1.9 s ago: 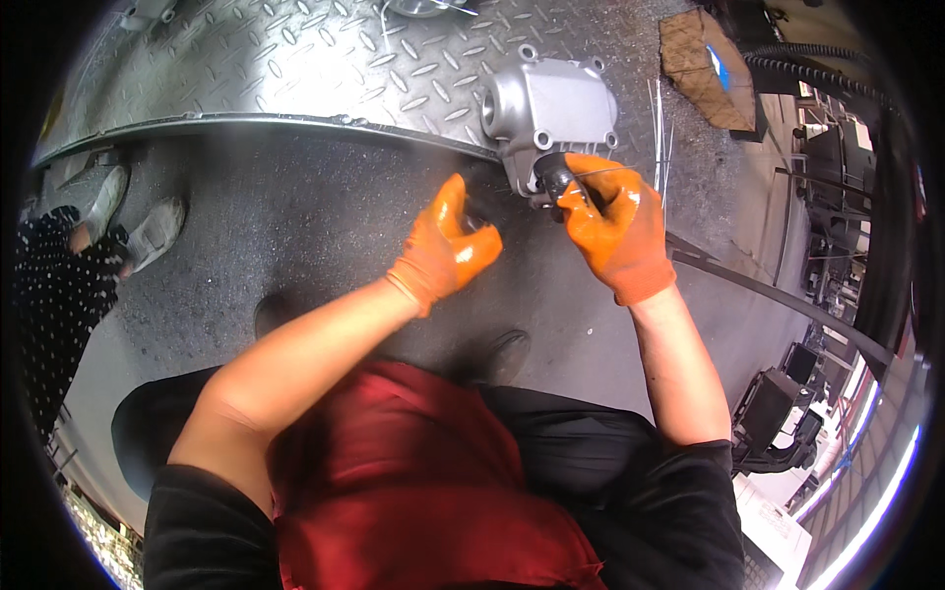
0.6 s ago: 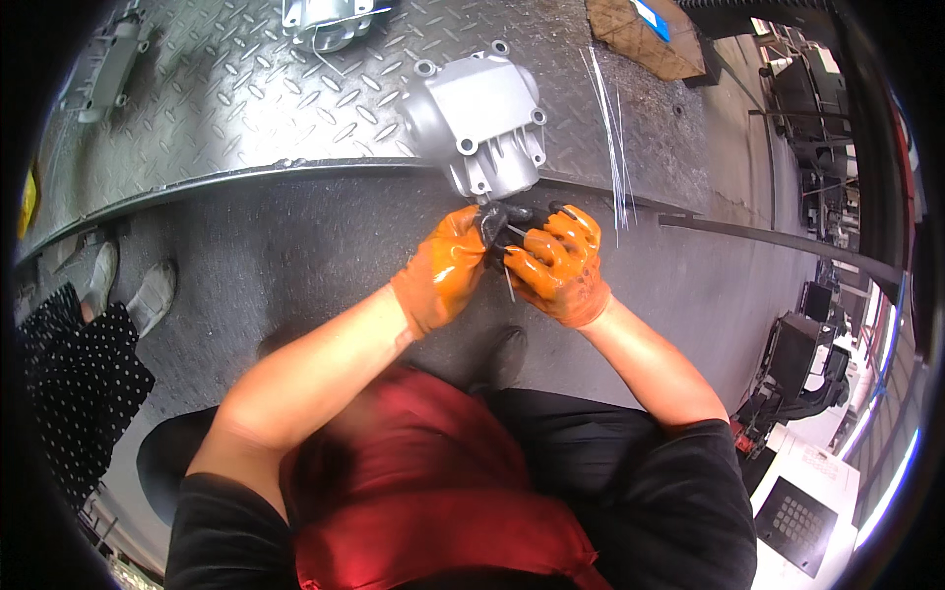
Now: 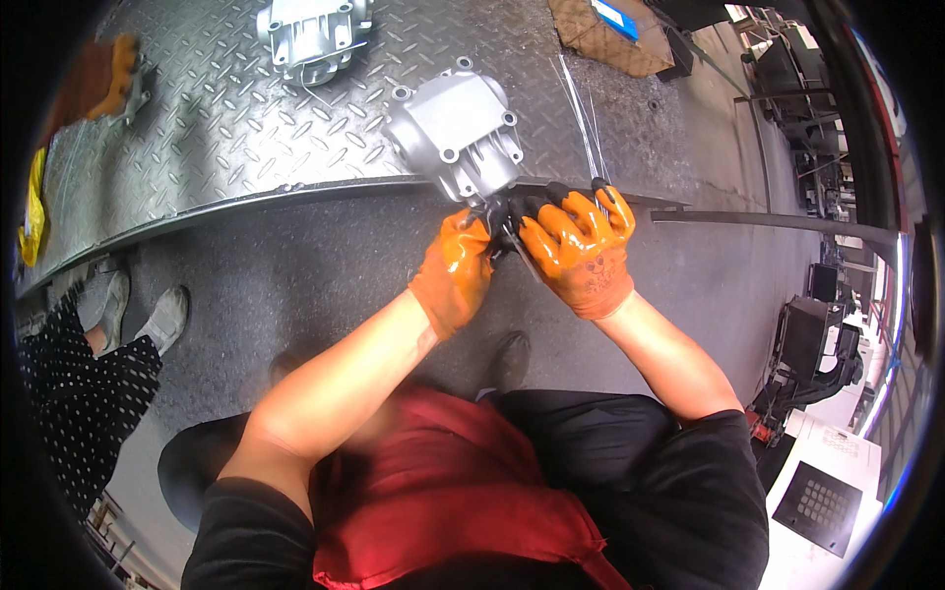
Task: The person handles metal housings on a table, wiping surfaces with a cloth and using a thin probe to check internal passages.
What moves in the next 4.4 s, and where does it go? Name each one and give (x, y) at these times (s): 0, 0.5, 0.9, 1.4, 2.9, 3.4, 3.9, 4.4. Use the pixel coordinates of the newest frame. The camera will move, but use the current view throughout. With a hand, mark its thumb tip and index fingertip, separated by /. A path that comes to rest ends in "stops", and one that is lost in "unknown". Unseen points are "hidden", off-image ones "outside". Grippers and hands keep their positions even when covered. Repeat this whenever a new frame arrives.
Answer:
silver cast metal housing: (455, 133) (455, 133) (455, 133) (455, 133) (455, 133) (455, 133) (369, 105) (278, 91)
thin metal wire: (512, 239) (519, 218) (513, 210) (501, 197) (535, 199) (517, 201) (410, 198) hidden
left hand: (503, 224)/(522, 215) (498, 207)/(519, 208) (489, 198)/(513, 200) (489, 204)/(510, 203) (493, 192)/(503, 198) (490, 212)/(497, 220) (341, 143)/(323, 138) (252, 74)/(234, 27)
right hand: (527, 243)/(526, 225) (540, 218)/(526, 225) (543, 233)/(525, 212) (524, 211)/(527, 203) (563, 240)/(567, 224) (545, 194)/(542, 197) (414, 129)/(432, 109) outside

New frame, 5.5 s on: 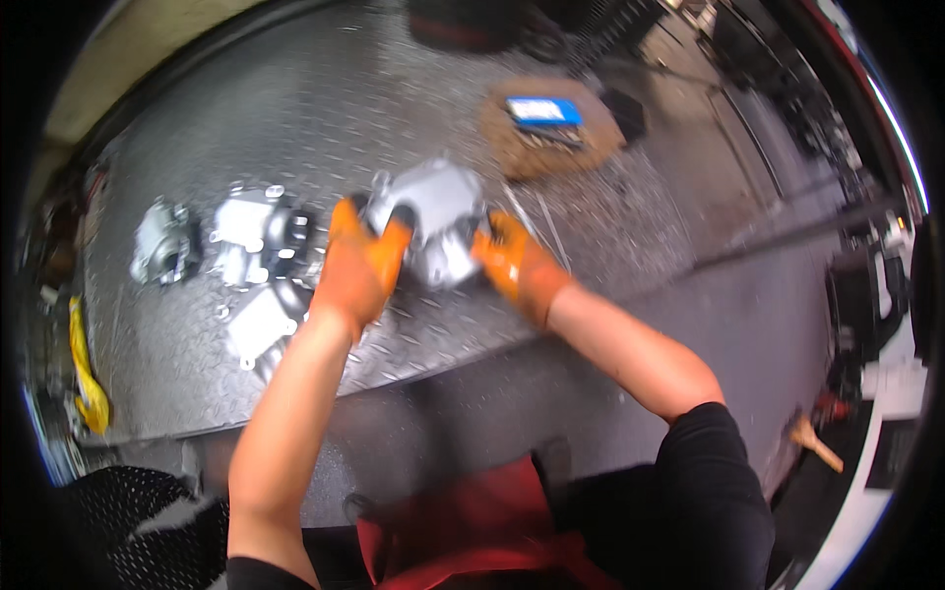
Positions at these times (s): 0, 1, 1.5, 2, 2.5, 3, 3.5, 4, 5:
silver cast metal housing: (433, 215) (453, 325) (453, 325) (453, 325) (453, 325) (453, 325) (453, 325) (460, 326) (447, 332)
thin metal wire: hidden (559, 251) (567, 253) (580, 237) (581, 286) (639, 324) (608, 355) (590, 345) (554, 302)
left hand: (397, 213)/(364, 201) (458, 377)/(432, 332) (471, 391)/(465, 349) (488, 423)/(493, 381) (569, 380)/(569, 368) (514, 444)/(513, 429) (428, 353)/(379, 280) (433, 350)/(401, 279) (420, 354)/(384, 304)
right hand: (460, 236)/(476, 220) (596, 309)/(592, 306) (626, 306)/(628, 290) (627, 304)/(623, 295) (592, 403)/(578, 388) (557, 413)/(545, 391) (526, 371)/(514, 352) (527, 365)/(512, 347) (487, 363)/(485, 345)

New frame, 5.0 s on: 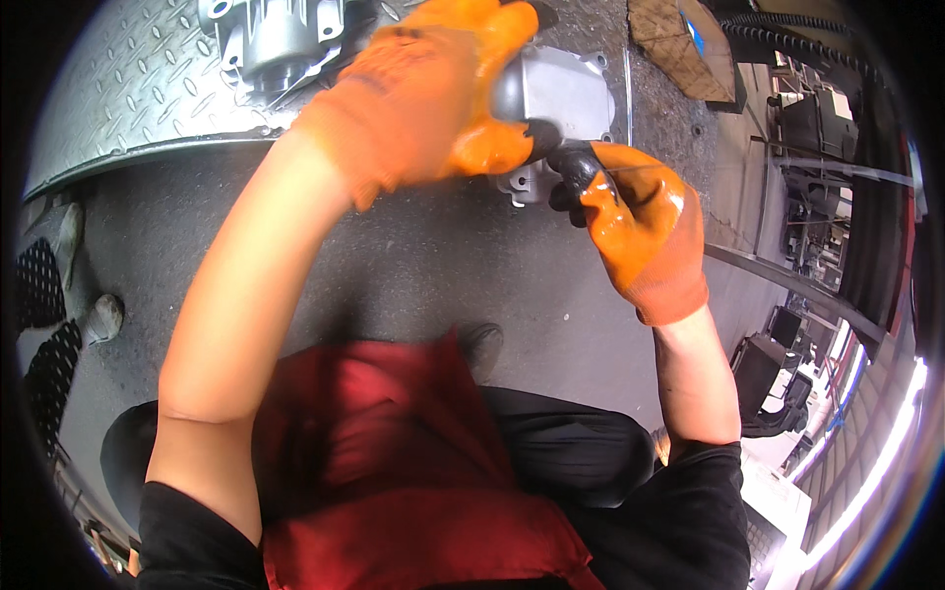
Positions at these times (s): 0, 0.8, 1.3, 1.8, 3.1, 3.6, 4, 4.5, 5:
silver cast metal housing: (549, 115) (539, 110) (539, 110) (539, 110) (539, 110) (542, 135) (553, 135) (558, 134) (551, 141)
thin metal wire: (723, 159) (620, 153) (591, 141) (506, 173) (529, 212) (508, 278) (531, 279) (575, 258) (588, 248)
left hand: (506, 116)/(510, 28) (467, 218)/(465, 193) (465, 219)/(457, 193) (462, 214)/(464, 206) (476, 223)/(495, 202) (514, 252)/(526, 248) (555, 239)/(570, 244) (555, 218)/(561, 224) (548, 217)/(557, 221)
right hand: (589, 176)/(581, 159) (583, 176)/(582, 148) (548, 180)/(544, 158) (728, 107)/(788, 60) (593, 227)/(595, 212) (516, 271)/(522, 262) (555, 270)/(553, 256) (602, 287)/(614, 269) (603, 228)/(594, 242)

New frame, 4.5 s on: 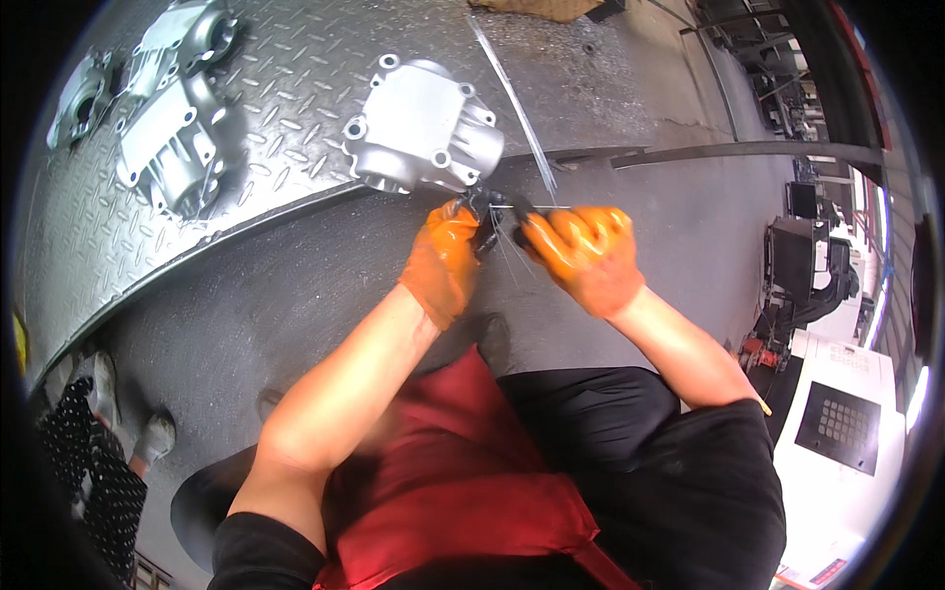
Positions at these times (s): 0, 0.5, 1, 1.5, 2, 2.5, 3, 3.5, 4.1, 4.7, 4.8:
silver cast metal housing: (422, 128) (438, 134) (436, 140) (437, 138) (437, 138) (437, 138) (450, 140) (446, 129) (306, 41) (284, 138) (241, 169)
thin metal wire: (505, 224) (525, 210) (532, 208) (533, 177) (533, 197) (526, 188) (522, 188) hidden hidden hidden hidden
left hand: (475, 197)/(483, 200) (480, 199)/(491, 198) (484, 228)/(498, 211) (475, 185)/(494, 185) (472, 187)/(486, 182) (488, 188)/(489, 175) (488, 214)/(491, 206) (429, 124)/(381, 121) (251, 44)/(201, 20) (219, 149)/(256, 124) (185, 182)/(221, 150)
right hand: (542, 239)/(541, 218) (527, 185)/(524, 201) (551, 219)/(549, 194) (558, 221)/(561, 205) (553, 189)/(555, 176) (545, 207)/(545, 210) (546, 181)/(546, 195) (497, 130)/(494, 127) (414, 21)/(360, 12) (348, 114)/(336, 94) (310, 132)/(304, 102)

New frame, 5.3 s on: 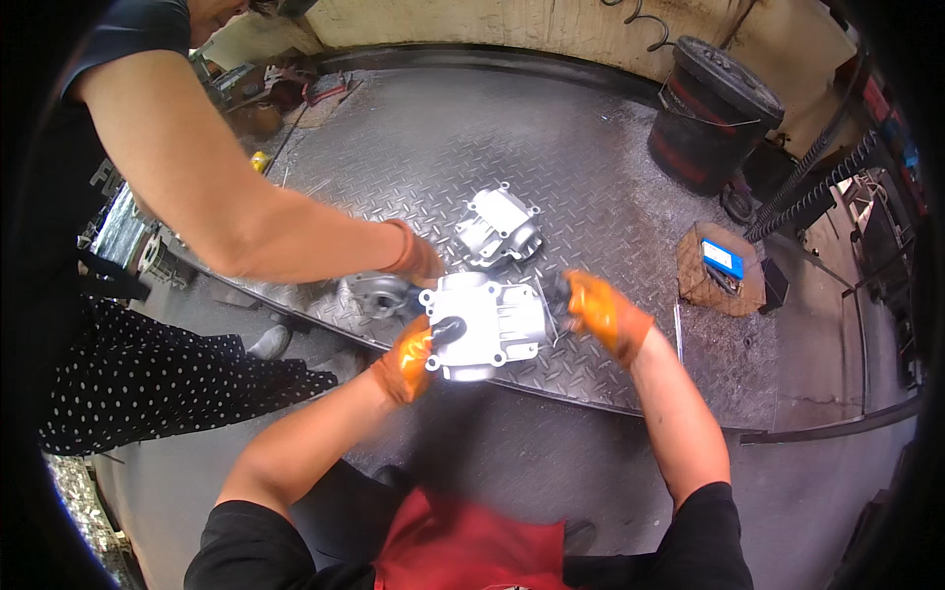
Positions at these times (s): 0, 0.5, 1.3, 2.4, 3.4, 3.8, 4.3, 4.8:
silver cast metal housing: (481, 324) (457, 295) (471, 286) (414, 301) (334, 262) (279, 247) (282, 224) (227, 231)
silver cast metal housing: (499, 226) (496, 230) (507, 237) (496, 235) (433, 220) (355, 167) (335, 161) (312, 146)
thin metal wire: (548, 313) hidden hidden hidden hidden hidden (379, 250) hidden
left hand: (461, 318)/(485, 308) (431, 297)/(455, 286) (445, 290)/(462, 282) (393, 281)/(406, 274) (291, 285)/(308, 276) (270, 280)/(285, 272) (304, 284)/(309, 275) (281, 299)/(316, 284)
right hand: (554, 289)/(549, 269) (503, 215)/(519, 215) (527, 235)/(524, 233) (516, 230)/(530, 235) (471, 213)/(452, 207) (417, 152)/(381, 157) (360, 150)/(353, 167) (299, 179)/(334, 195)

